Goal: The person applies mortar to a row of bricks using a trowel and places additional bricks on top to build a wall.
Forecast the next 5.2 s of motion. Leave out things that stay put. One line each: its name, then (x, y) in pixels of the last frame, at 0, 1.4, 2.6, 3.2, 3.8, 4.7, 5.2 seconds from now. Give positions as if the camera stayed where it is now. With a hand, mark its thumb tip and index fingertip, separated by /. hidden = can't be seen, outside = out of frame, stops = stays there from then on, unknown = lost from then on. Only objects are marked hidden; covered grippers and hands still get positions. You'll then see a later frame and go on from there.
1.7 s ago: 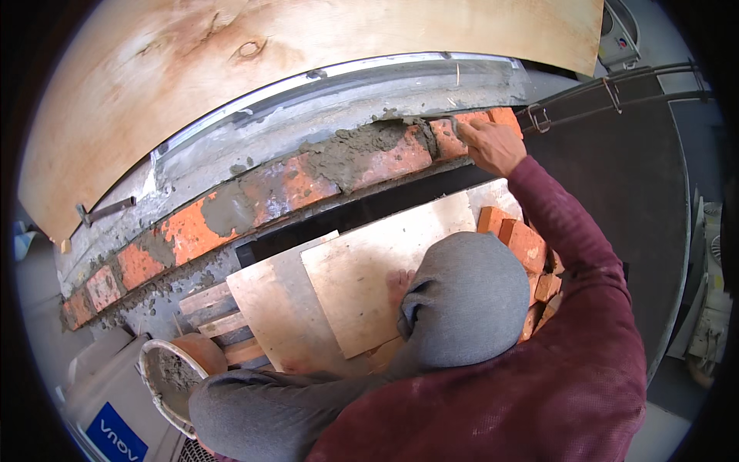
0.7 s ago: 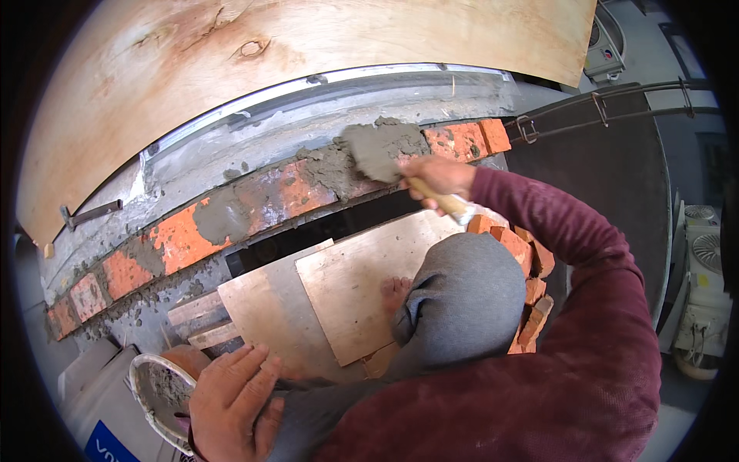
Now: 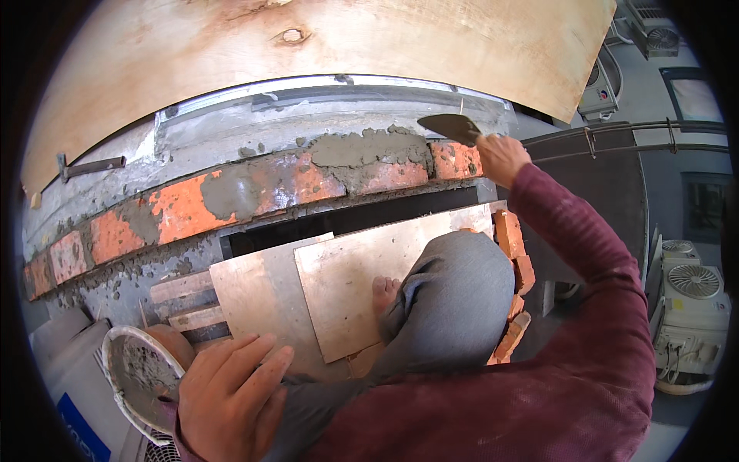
mason's trowel with wooden handle: (457, 131) (314, 122) (393, 128) (450, 142) (320, 162) (270, 198) (273, 173)
left hand: (277, 399)/(281, 359) (275, 433)/(287, 412) (275, 395)/(289, 356) (305, 390)/(318, 354) (365, 382)/(363, 380) (374, 399)/(374, 394) (373, 396)/(374, 390)
right hand: (487, 155)/(487, 152) (378, 143)/(374, 120) (445, 140)/(421, 126) (486, 159)/(470, 143) (362, 199)/(346, 173) (295, 232)/(293, 227) (319, 197)/(318, 174)

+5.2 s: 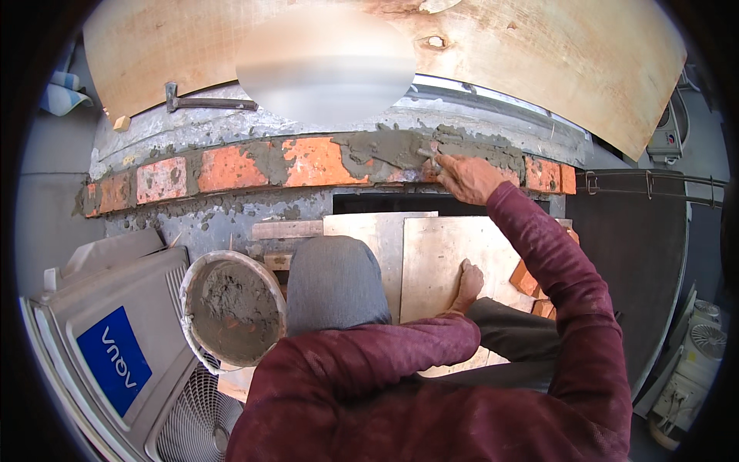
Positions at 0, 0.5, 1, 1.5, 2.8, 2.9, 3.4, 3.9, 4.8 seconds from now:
mason's trowel with wooden handle: (406, 150) (399, 136) (457, 137) (503, 152) (565, 169) (562, 166) (530, 153) (477, 145) (484, 170)
left hand: (440, 358)/(440, 354) (440, 356)/(442, 351) (439, 357)/(441, 351) (429, 352)/(432, 346) (415, 340)/(414, 334) (415, 339)/(414, 333) (424, 341)/(423, 336) (432, 339)/(431, 334) (419, 345)/(416, 341)
right hand: (444, 179)/(443, 160) (459, 161)/(436, 132) (504, 179)/(483, 146) (543, 186)/(525, 160) (583, 200)/(575, 179) (584, 199)/(576, 177) (558, 196)/(549, 176) (501, 196)/(494, 172) (492, 198)/(491, 207)

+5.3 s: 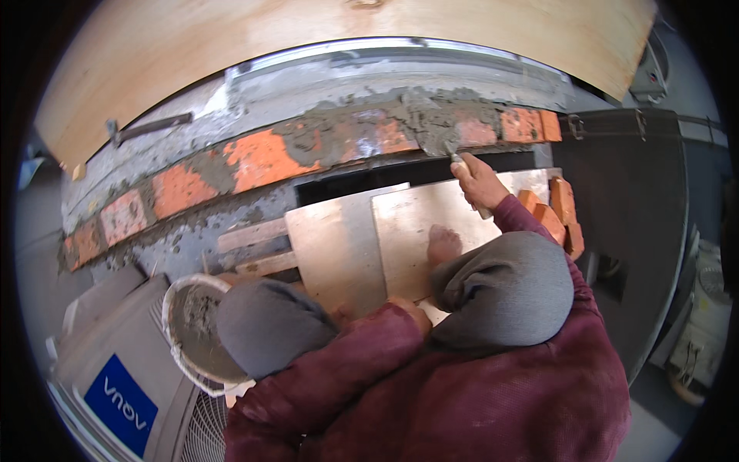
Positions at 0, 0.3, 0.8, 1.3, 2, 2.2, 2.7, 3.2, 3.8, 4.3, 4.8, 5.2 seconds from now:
mason's trowel with wooden handle: (436, 132) (352, 143) (276, 167) (270, 116) (376, 107) (283, 163) (235, 114) (350, 110) (340, 102) (347, 137) (330, 148) (475, 114)
left hand: (414, 335)/(413, 330) (419, 335)/(416, 330) (420, 328)/(415, 316) (431, 324)/(424, 313) (422, 324)/(419, 319) (424, 323)/(422, 319) (424, 316)/(419, 316) (430, 325)/(425, 326) (428, 322)/(422, 321) (400, 324)/(399, 307) (331, 311)/(344, 261) (230, 272)/(233, 260)
right hand: (453, 166)/(454, 165) (379, 176)/(387, 175) (303, 171)/(308, 182) (321, 127)/(303, 107) (430, 135)/(409, 109) (349, 179)/(337, 162) (295, 132)/(282, 112) (412, 128)/(386, 108) (406, 102)/(377, 92) (392, 168)/(379, 164) (337, 189)/(341, 191) (493, 144)/(482, 152)

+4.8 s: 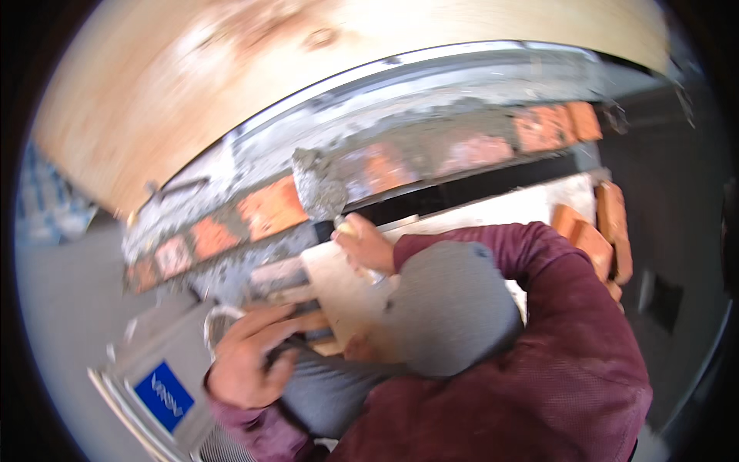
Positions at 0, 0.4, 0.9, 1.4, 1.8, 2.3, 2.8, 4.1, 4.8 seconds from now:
mason's trowel with wooden handle: (323, 196) (467, 132) (415, 163) (435, 113) (549, 110) (568, 109) (580, 108) (396, 108) (263, 313)
mortar bucket with white rim: (229, 330) (229, 330) (229, 330) (229, 330) (229, 330) (229, 330) (229, 330) (229, 330) (245, 338)
left hand: (286, 359)/(296, 322) (227, 321)/(242, 306) (236, 283)/(255, 273) (225, 272)/(256, 271) (208, 308)/(235, 297) (221, 327)/(231, 317) (221, 331)/(226, 311) (232, 379)/(250, 373) (222, 361)/(215, 354)
right hand: (333, 236)/(341, 235) (495, 165)/(484, 176) (448, 198)/(450, 201) (496, 139)/(477, 113) (594, 146)/(578, 116) (616, 145)/(597, 118) (624, 141)/(610, 121) (510, 174)/(481, 125) (274, 300)/(277, 291)

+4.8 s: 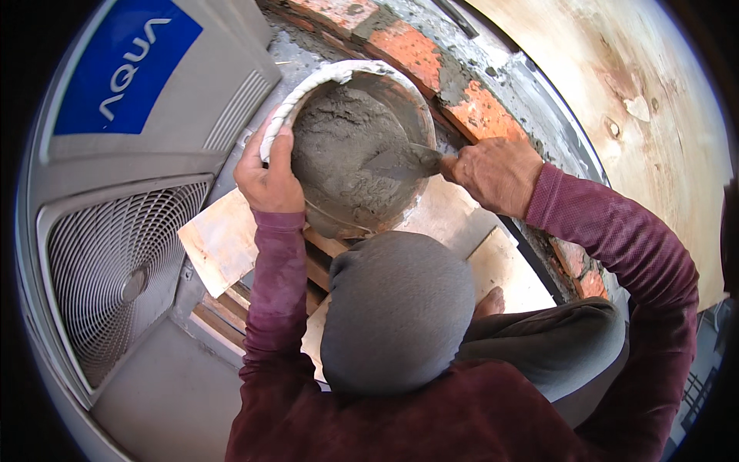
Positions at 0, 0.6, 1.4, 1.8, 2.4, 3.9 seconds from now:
mason's trowel with wooden handle: (411, 162) (406, 189) (620, 313) (601, 328) (591, 318) (607, 307)
left hand: (281, 129)/(276, 111) (341, 115)/(331, 94) unknown
right hand: (466, 176)/(473, 175) (477, 238)/(449, 222) (611, 354)/(614, 342) (591, 341)/(582, 345) (586, 332)/(577, 335) (592, 331)/(594, 333)

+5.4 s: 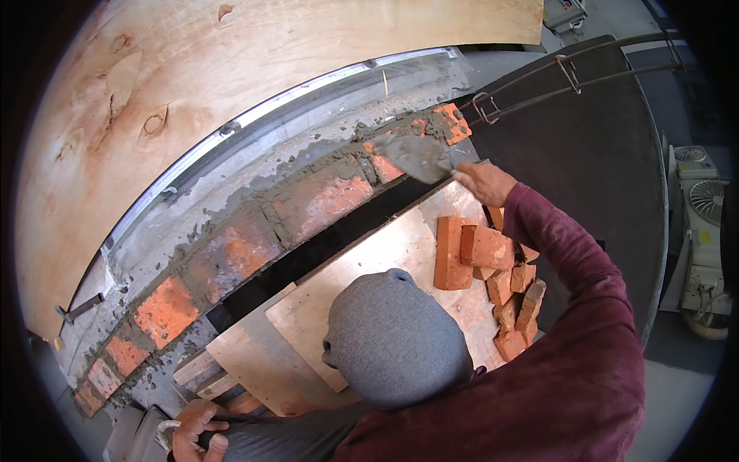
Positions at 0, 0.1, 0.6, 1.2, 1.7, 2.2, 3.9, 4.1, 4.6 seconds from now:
mason's trowel with wooden handle: (420, 159) (454, 137) (418, 128) (468, 136) (476, 116) (455, 112) (484, 98) (468, 108) (468, 131)
mortar bucket with white rim: (171, 437) (171, 433) (166, 429) hidden hidden hidden (168, 421) stops
left hand: (226, 440)/(211, 408) (219, 439)/(210, 405) (197, 425)/(207, 404) (191, 426)/(204, 407) (194, 425)/(204, 405) (198, 438)/(207, 411) (201, 448)/(202, 412) (204, 448)/(202, 411) (217, 446)/(202, 410)
right hand: (456, 177)/(462, 175) (481, 156)/(485, 156) (477, 142)/(450, 126) (492, 169)/(497, 164) (493, 146)/(500, 143) (485, 140)/(488, 139) (511, 135)/(508, 122) (491, 145)/(490, 130) (464, 175)/(471, 165)

